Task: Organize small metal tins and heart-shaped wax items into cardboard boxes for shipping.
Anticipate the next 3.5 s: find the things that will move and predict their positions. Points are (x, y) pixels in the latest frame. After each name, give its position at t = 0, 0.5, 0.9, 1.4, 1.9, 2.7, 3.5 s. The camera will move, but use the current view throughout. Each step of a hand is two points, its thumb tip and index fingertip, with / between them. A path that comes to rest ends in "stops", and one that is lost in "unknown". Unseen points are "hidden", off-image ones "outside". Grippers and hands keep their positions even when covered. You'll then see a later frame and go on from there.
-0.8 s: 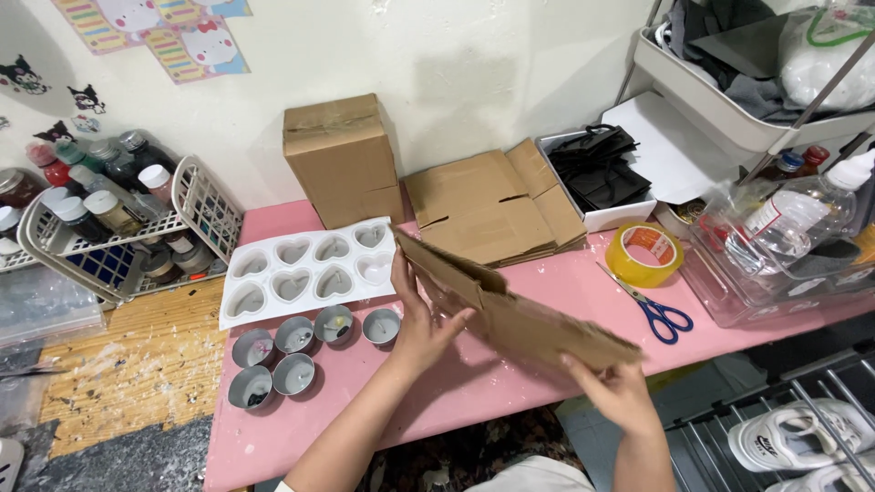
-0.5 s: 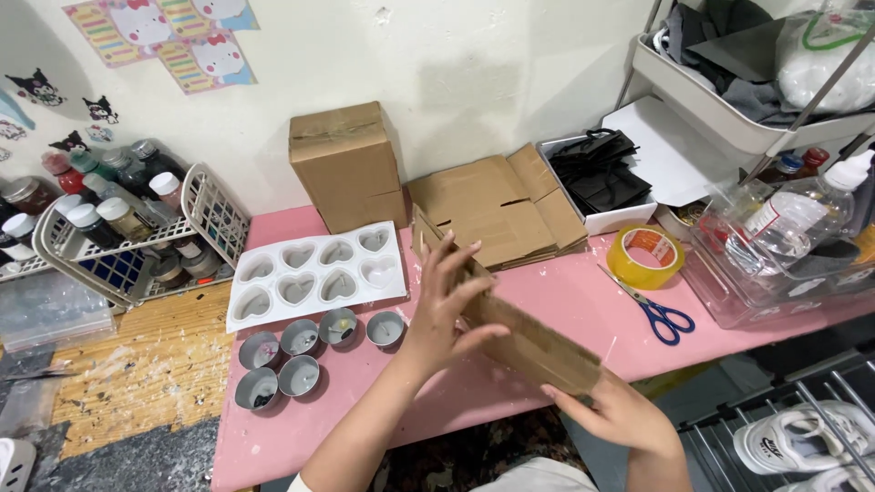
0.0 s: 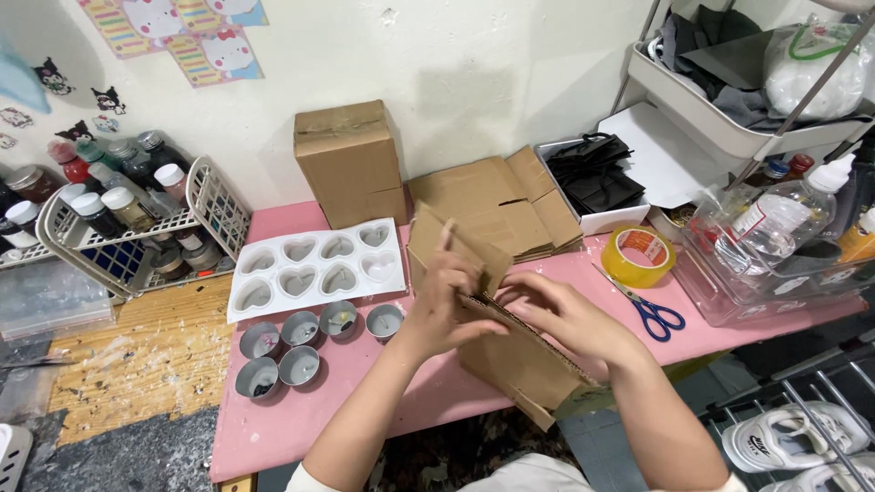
brown cardboard box: (503, 317) (510, 293) (521, 288) (524, 286) (521, 294) stops
left hand: (503, 326)/(462, 288) (474, 333)/(474, 328) (499, 319)/(472, 294) (500, 302)/(491, 271) (496, 259)/(495, 225) (507, 286)/(495, 230) (513, 271)/(499, 239)
right hand: (518, 308)/(500, 292) (544, 238)/(552, 243) (570, 253)/(594, 206) (601, 280)/(566, 253) (566, 292)/(567, 282) (563, 275)/(582, 243) (559, 282)/(574, 242)

